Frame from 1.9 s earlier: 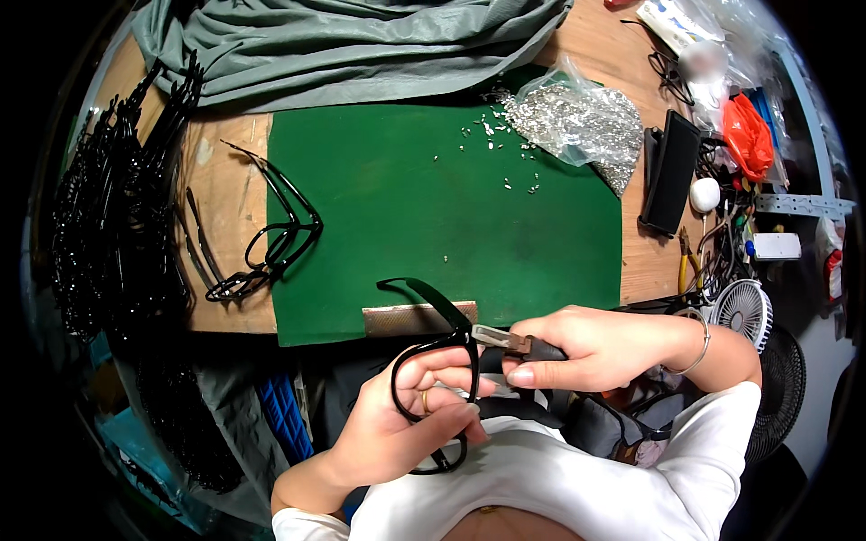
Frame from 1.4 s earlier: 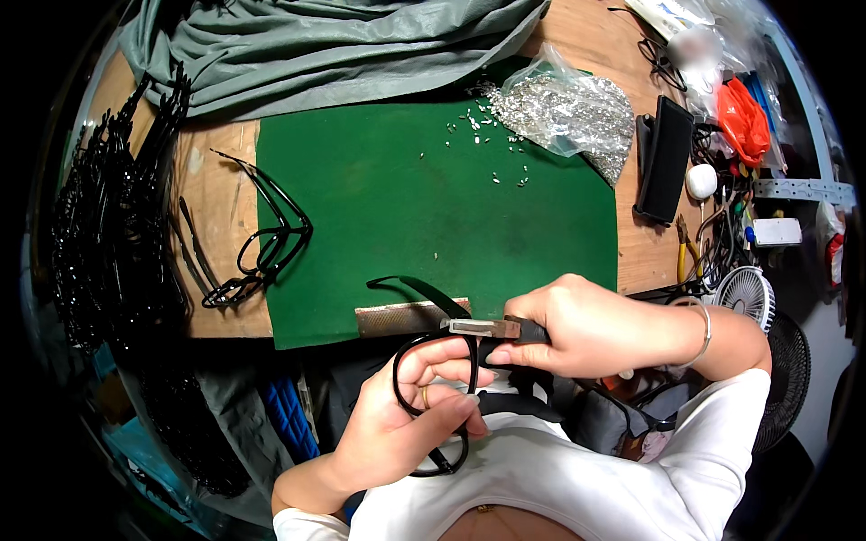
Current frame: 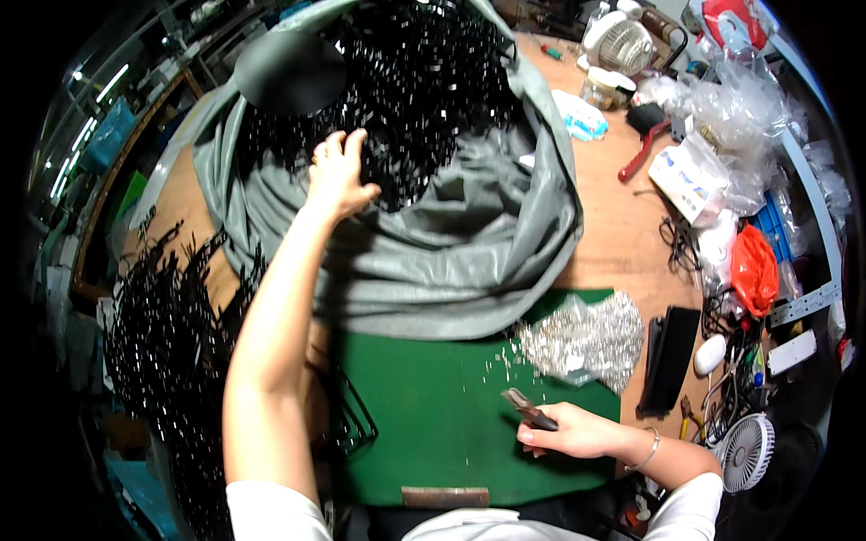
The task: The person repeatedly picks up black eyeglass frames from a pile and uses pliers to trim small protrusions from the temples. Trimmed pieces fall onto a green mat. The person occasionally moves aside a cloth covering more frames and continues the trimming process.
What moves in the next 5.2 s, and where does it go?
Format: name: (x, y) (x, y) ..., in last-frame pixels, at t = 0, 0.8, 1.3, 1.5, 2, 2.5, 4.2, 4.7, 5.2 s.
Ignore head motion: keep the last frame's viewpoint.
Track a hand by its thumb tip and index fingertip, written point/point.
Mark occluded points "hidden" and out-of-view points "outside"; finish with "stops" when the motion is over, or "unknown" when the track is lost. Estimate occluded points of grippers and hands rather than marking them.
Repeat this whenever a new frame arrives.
pliers with dark handles: (532, 413) (429, 195) (496, 321) (523, 377) (549, 474) (528, 462) (521, 490) (526, 524) (511, 532)
tangled bunch of black eyeglass frames: (399, 169) (398, 169) (431, 229) (417, 239) stops
black eyeglass frame: hidden hidden hidden hidden (345, 233) (433, 497) (465, 467) (439, 482) (456, 480)
left hand: (372, 189)/(359, 129) (384, 181)/(379, 140) (436, 287)/(409, 239) (417, 305)/(389, 236) (321, 205)/(328, 208) outside/(411, 510) (505, 527)/(452, 471) outside/(427, 483) outside/(434, 475)
right hand: (519, 437)/(527, 443) (408, 187)/(413, 194) (471, 332)/(473, 311) (498, 404)/(497, 390) (537, 480)/(538, 472) (542, 466)/(537, 439) (500, 523)/(506, 518) outside/(515, 531) outside/(525, 535)

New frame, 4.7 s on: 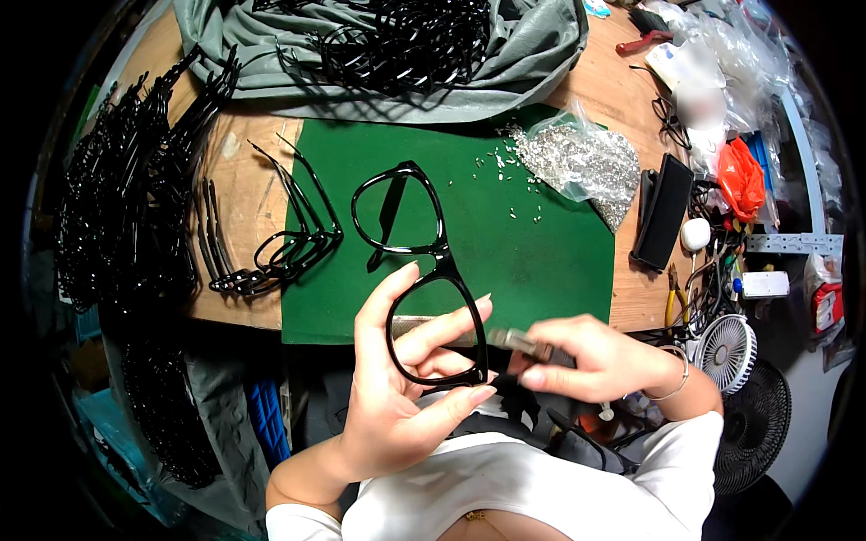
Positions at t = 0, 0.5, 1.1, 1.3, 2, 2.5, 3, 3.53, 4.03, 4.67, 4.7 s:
pliers with dark handles: (539, 350) (514, 371) (532, 265) (544, 224) (529, 286) (520, 275) (517, 283) (526, 327) (508, 361) (529, 271) (527, 266)
black eyeglass frame: (430, 264) (450, 269) (432, 324) (443, 323) (469, 362) (478, 383) (477, 398) (452, 417) (450, 422) (410, 331) (403, 314)
left hand: (486, 390)/(412, 269) (484, 379)/(419, 266) (465, 409)/(424, 327) (471, 403)/(434, 313) (489, 370)/(469, 313) (492, 390)/(479, 325) (489, 406)/(485, 336) (460, 423)/(467, 361) (457, 427)/(465, 363) (423, 357)/(419, 307) (413, 338)/(409, 290)
right hand: (524, 380)/(521, 367) (507, 397)/(529, 379) (538, 278)/(541, 243) (546, 243)/(549, 234) (489, 311)/(493, 308) (493, 317)/(498, 321) (501, 328)/(499, 330) (518, 356)/(516, 359) (501, 386)/(516, 368) (505, 294)/(512, 283) (505, 292)/(512, 283)

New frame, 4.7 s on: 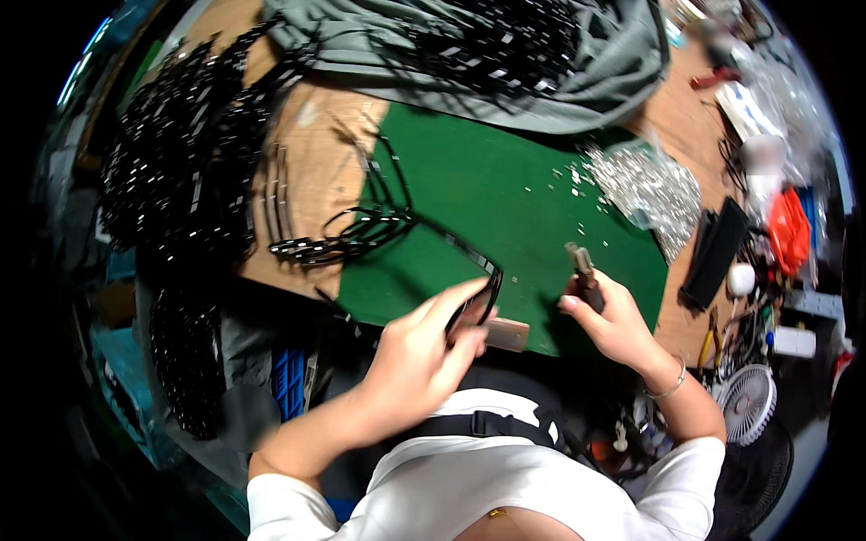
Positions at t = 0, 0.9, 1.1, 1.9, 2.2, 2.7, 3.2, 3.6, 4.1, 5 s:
pliers with dark handles: (587, 281) (570, 305) (598, 297) (580, 282) (610, 271) (594, 268) (628, 334) (617, 317) (579, 384) (578, 289)
black eyeglass frame: hidden hidden (503, 40) (638, 49) (523, 290) (532, 291) (550, 264) (565, 262) (531, 264) (486, 325)
left hand: (475, 333)/(479, 286) (546, 75)/(543, 60) (503, 58)/(508, 52) (599, 34)/(596, 75) (515, 386)/(483, 313) (551, 398)/(501, 276) (578, 354)/(545, 268) (578, 374)/(549, 263) (547, 387)/(505, 260) (499, 449)/(440, 308)
right hand: (563, 303)/(569, 295) (556, 325)/(561, 309) (577, 315)/(579, 303) (593, 303)/(601, 265) (606, 291)/(615, 268) (594, 286)/(604, 279) (588, 344)/(590, 336) (583, 352)/(577, 350) (573, 414)/(565, 399) (588, 314)/(591, 293)

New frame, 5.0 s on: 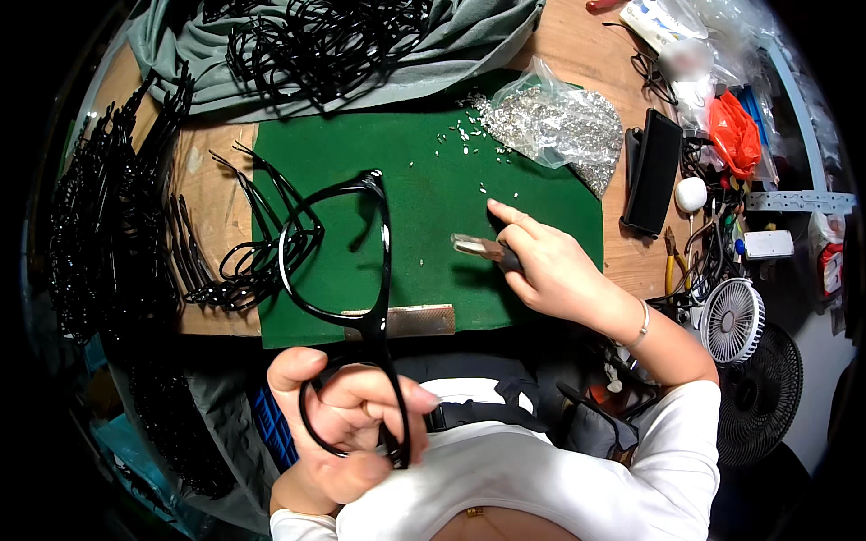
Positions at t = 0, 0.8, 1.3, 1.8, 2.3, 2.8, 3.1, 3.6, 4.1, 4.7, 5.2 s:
pliers with dark handles: (498, 253) (414, 251) (464, 256) (464, 254) (501, 350) (477, 351) (483, 349) (486, 279) (484, 271) (485, 264) (462, 254)
stack of nested black eyeglass frames: (244, 257) (244, 257) (244, 257) (244, 257) (244, 257) (244, 257) (244, 257) (244, 257) (238, 248) (94, 95) (99, 177)
black eyeglass frame: (363, 330) (404, 382) (411, 369) (441, 376) (417, 414) (420, 419) (424, 417) (374, 368) (290, 257) hidden hidden
left hand: (417, 456)/(311, 325) (413, 381)/(403, 347) (431, 370)/(397, 312) (454, 381)/(428, 312) (431, 421)/(427, 352) (429, 424)/(430, 362) (434, 420)/(434, 358) (404, 391)/(391, 328) (292, 282)/(264, 242) (72, 222)/(74, 186) (92, 196)/(106, 159)
right hand: (517, 277)/(513, 254) (435, 265)/(438, 252) (438, 290)/(445, 276) (436, 300)/(442, 309) (491, 380)/(500, 368) (475, 383)/(498, 364) (476, 381)/(510, 354) (479, 300)/(483, 278) (479, 293)/(484, 269) (476, 288)/(482, 267) (458, 279)/(468, 254)

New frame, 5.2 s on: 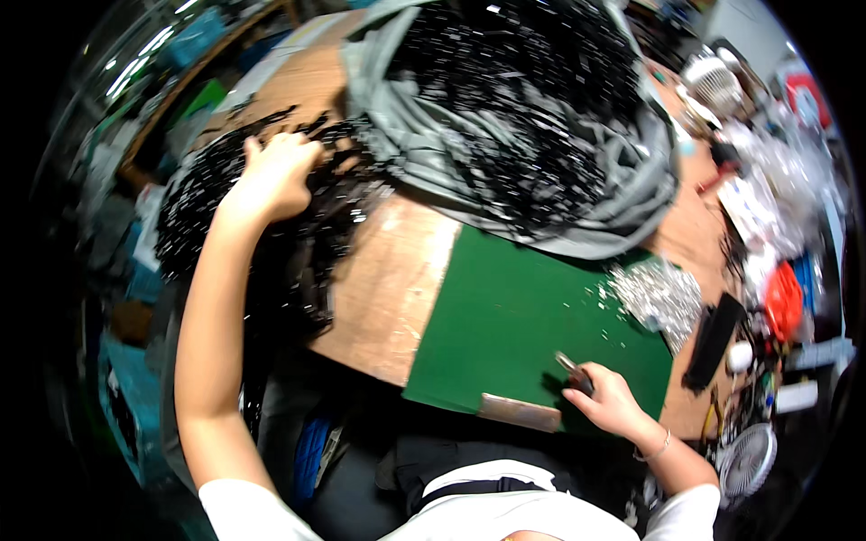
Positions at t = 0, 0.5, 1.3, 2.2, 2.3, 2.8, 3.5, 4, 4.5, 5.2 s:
pliers with dark handles: (578, 376) (587, 397) (595, 385) (610, 365) (616, 390) (604, 384) (609, 388) (589, 446) (569, 440) (616, 362)
black eyeglass frame: hidden (545, 187) (549, 353) (576, 344) (567, 347) (582, 352) (585, 356) (580, 359) (580, 357) (561, 390)
left hand: (302, 183)/(329, 164) (542, 210)/(539, 209) (545, 418)/(499, 347) (569, 424)/(549, 357) (569, 423)/(544, 361) (575, 427)/(557, 356) (578, 438)/(557, 357) (561, 444)/(539, 356) (563, 439)/(539, 355) (545, 454)/(522, 386)
right hand: (571, 393)/(580, 377) (580, 412)/(584, 394) (601, 393)/(614, 363) (601, 383)/(608, 371) (589, 404)/(594, 393) (585, 412)/(578, 413) (589, 418)/(580, 419) (586, 460)/(577, 460) (568, 456)/(580, 448) (615, 381)/(620, 372)

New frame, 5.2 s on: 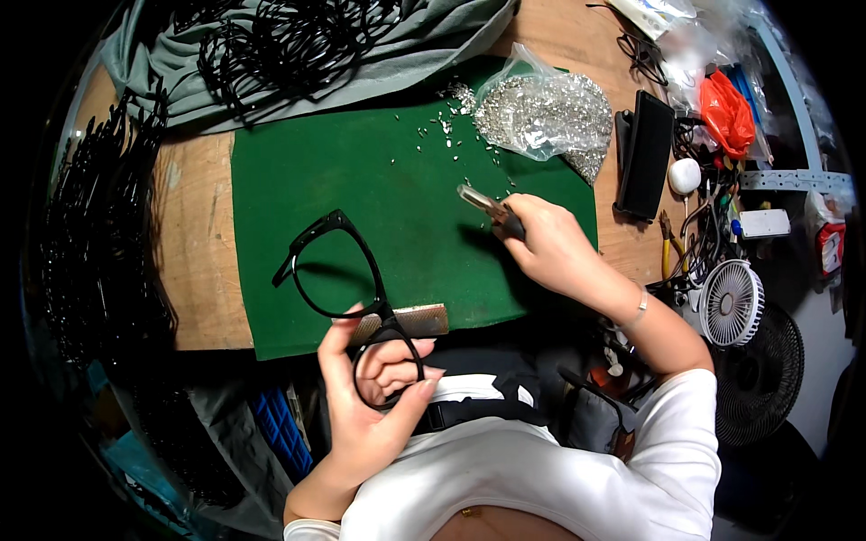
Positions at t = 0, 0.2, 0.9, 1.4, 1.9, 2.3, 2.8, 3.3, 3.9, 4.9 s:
pliers with dark handles: (501, 214) (488, 214) (477, 260) (460, 252) (485, 344) (478, 340) (473, 257) (462, 260) (497, 263) (489, 216)
black eyeglass frame: (372, 316) (383, 333) (412, 353) (410, 385) (394, 420) (410, 418) (329, 367) (216, 253) stops
black eyeglass frame: hidden hidden hidden hidden hidden hidden hidden (291, 40) (382, 175) (375, 267)
left hand: (427, 388)/(349, 310) (420, 409)/(374, 322) (447, 359)/(412, 303) (451, 388)/(427, 311) (426, 417)/(425, 347) (432, 417)/(430, 350) (368, 390)/(351, 332) (319, 73)/(307, 61) (272, 223)/(278, 218) (458, 385)/(344, 277)
right hand: (509, 241)/(512, 226) (500, 233)/(503, 219) (438, 289)/(450, 281) (436, 294)/(440, 308) (479, 383)/(490, 367) (474, 369)/(496, 342) (466, 283)/(477, 273) (460, 288)/(469, 273) (520, 267)/(510, 220) (502, 238)/(507, 225)

